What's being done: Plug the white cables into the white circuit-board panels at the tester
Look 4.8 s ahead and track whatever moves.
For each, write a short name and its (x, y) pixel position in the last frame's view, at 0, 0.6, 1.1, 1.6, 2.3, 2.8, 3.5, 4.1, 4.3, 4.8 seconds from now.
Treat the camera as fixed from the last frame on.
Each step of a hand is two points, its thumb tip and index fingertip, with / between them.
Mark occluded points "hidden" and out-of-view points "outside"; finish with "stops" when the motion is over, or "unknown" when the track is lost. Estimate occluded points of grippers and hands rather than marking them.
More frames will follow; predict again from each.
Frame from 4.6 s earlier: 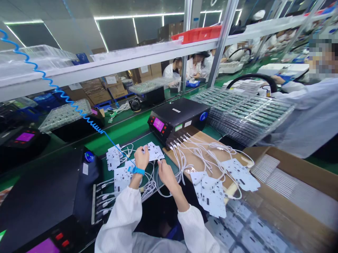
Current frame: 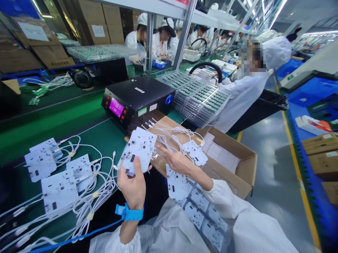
white circuit-board panel stack: (138, 151) (146, 162) (157, 159) (155, 159) (166, 161) (165, 160) (163, 160) (156, 153) (165, 147) (172, 142)
white circuit-board panel: (177, 183) (177, 183) (177, 183) (180, 185) (176, 171) (175, 170) hidden hidden hidden hidden
left hand: (138, 157)/(133, 154) (145, 166)/(139, 162) (158, 165)/(154, 161) (157, 164)/(152, 160) (170, 165)/(164, 161) (170, 166)/(163, 161) (164, 166)/(156, 162) (157, 157)/(150, 154) (167, 151)/(159, 148) (173, 144)/(167, 142)
right hand: (163, 157)/(158, 145) (162, 186)/(166, 170) (171, 174)/(176, 169) (176, 180)/(182, 182) (173, 154)/(176, 158) (176, 158)/(179, 166) (180, 168)/(179, 168) (183, 173)/(175, 164) (190, 155)/(185, 152) (186, 142)/(186, 142)

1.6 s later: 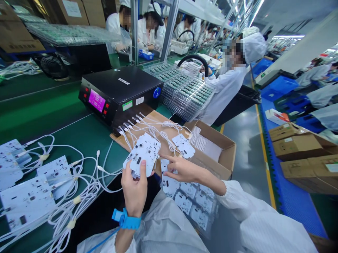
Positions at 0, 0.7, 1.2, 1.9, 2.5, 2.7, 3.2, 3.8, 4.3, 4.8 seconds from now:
white circuit-board panel stack: (143, 155) (155, 156) (154, 156) (152, 156) (144, 149) (153, 143) (160, 137) stops
white circuit-board panel: (169, 179) (169, 164) (167, 163) hidden hidden hidden hidden hidden hidden hidden
white circuit-board panel: (183, 145) (183, 145) (183, 145) (183, 145) (183, 145) (183, 145) (186, 142) (177, 144) (177, 143) (177, 141)
left hand: (145, 161)/(139, 156) (158, 160)/(153, 156) (159, 161)/(152, 157) (153, 162)/(145, 159) (145, 154)/(137, 151) (155, 147)/(146, 144) (161, 139)/(155, 137) (167, 144)/(158, 139) (166, 144)/(158, 138) (165, 143)/(154, 138)
right hand: (165, 174)/(171, 176) (162, 150)/(164, 153) (165, 153)/(168, 161) (169, 162)/(168, 163) (172, 167)/(164, 159) (179, 149)/(174, 146) (174, 136)/(175, 136) (166, 138)/(167, 140) (173, 140)/(176, 141) (178, 145)/(172, 142)

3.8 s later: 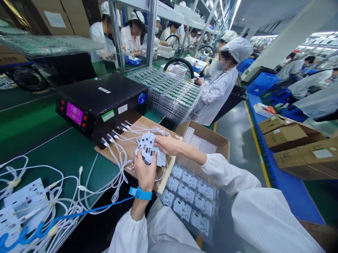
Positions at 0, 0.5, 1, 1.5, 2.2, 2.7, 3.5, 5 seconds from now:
white circuit-board panel stack: (148, 147) (150, 147) (147, 148) (151, 158) (177, 250) (184, 220) (207, 233) (188, 201)
left hand: (155, 152)/(146, 147) (154, 152)/(145, 147) (151, 153)/(140, 148) (150, 166)/(135, 158) (174, 246)/(161, 213) (163, 250)/(153, 215) (160, 250)/(152, 215) (164, 248)/(154, 217)
right hand: (154, 146)/(156, 147) (160, 148)/(165, 148) (167, 152)/(162, 149) (177, 154)/(171, 145) (184, 251)/(169, 221) (186, 220)/(184, 213) (209, 235)/(213, 235) (191, 203)/(195, 199)

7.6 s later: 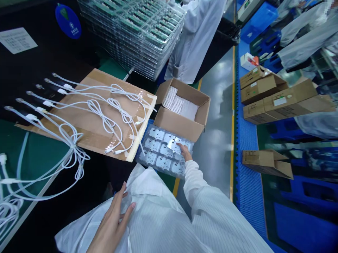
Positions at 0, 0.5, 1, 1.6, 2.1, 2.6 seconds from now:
white circuit-board panel stack: (175, 145) (173, 142) (179, 144) (185, 147) (170, 150) (153, 144)

